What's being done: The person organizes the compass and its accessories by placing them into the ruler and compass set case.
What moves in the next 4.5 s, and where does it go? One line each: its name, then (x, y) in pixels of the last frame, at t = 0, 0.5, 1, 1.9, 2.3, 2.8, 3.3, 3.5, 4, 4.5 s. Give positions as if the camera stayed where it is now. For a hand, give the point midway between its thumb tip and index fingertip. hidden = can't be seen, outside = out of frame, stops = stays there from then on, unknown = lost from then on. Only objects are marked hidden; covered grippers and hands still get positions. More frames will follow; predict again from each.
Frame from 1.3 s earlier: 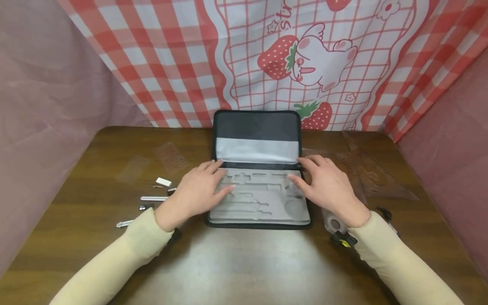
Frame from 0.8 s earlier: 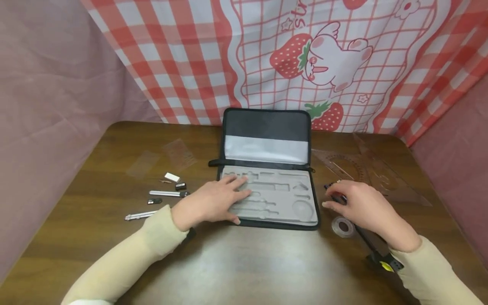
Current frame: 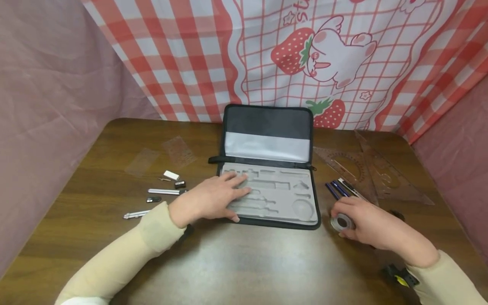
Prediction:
roll of clear tape: (342, 222) (307, 208) (304, 209) stops
blue pencil: (335, 195) (335, 195) (335, 195) (335, 195) (335, 195) (335, 195) (335, 195) (335, 195) (335, 195) (342, 203)
left hand: (250, 204) (278, 214) (283, 217) (293, 218) stops
right hand: (338, 226) (305, 211) (300, 211) (300, 212) (300, 212) (311, 211) (312, 213) (323, 201) (348, 211) (344, 209)

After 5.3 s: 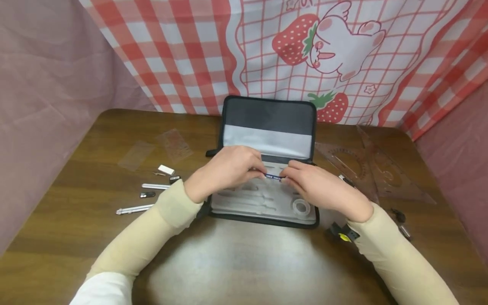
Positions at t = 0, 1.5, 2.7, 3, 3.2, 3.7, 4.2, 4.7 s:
blue pencil: (273, 177) (257, 177) stops
blue pencil: (353, 203) (353, 203) (353, 203) (354, 203) (353, 201) (311, 179) (273, 183) (262, 179)
left hand: (270, 178) (248, 172) (245, 174) (245, 174) (246, 173) stops
right hand: (287, 182) (286, 181) (356, 202) (357, 203) (359, 198) (311, 180) (274, 181) (263, 176)

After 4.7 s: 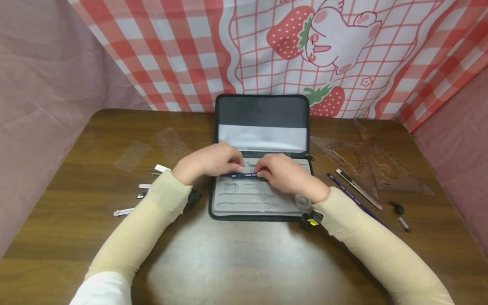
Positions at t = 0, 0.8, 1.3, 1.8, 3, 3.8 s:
blue pencil: (356, 201) (356, 201) (356, 201) (355, 200) (285, 178) (258, 178)
right hand: (261, 173) (273, 172) (329, 176) (361, 203) (303, 179) (278, 174)

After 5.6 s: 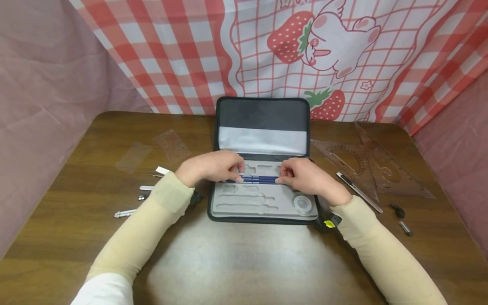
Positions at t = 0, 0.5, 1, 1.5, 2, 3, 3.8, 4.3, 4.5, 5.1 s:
slim silver tool with black tip: (360, 192) (360, 192) (360, 192) (360, 192) (358, 191) (299, 165) (280, 170) stops
left hand: (246, 177) (245, 177) (245, 177) (245, 178) (245, 178) (247, 176) (264, 178) stops
right hand: (285, 179) (285, 179) (320, 160) (348, 174) (343, 178) (289, 163) (273, 169) (277, 168) (284, 170) (279, 171)

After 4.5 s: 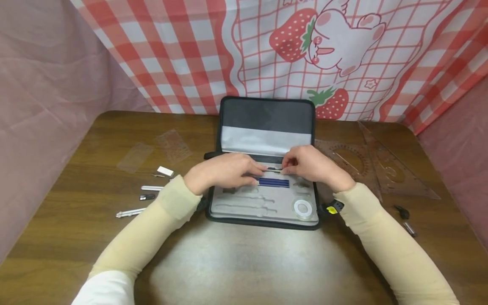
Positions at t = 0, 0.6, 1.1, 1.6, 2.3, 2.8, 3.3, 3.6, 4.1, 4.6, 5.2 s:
left hand: (266, 179) (266, 179) (266, 176) (267, 177) (269, 175) (267, 178) (266, 179) (266, 180) (266, 182) (263, 191) (264, 190)
right hand: (286, 170) (281, 171) (283, 169) (281, 172) (283, 168) (281, 171) (291, 169) (292, 169) (344, 159) (355, 171) (387, 196)

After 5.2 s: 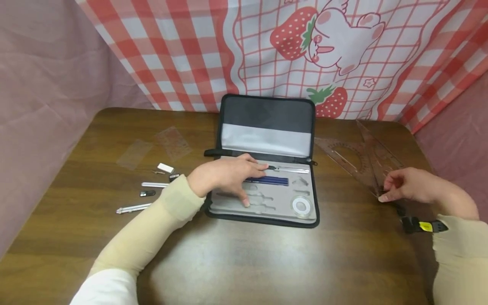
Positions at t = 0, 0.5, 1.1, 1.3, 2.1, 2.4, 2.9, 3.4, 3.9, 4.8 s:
small black compass attachment: (400, 209) (400, 209) (385, 198) (341, 180) (293, 169) (301, 179) (300, 180) (304, 177) (299, 179) (301, 180)
left hand: (264, 187) (264, 187) (265, 183) (263, 174) (267, 177) (265, 182) (264, 184) stops
right hand: (384, 193) (400, 209) (384, 190) (346, 181) (297, 168) (304, 176) (307, 183) (306, 178) stops

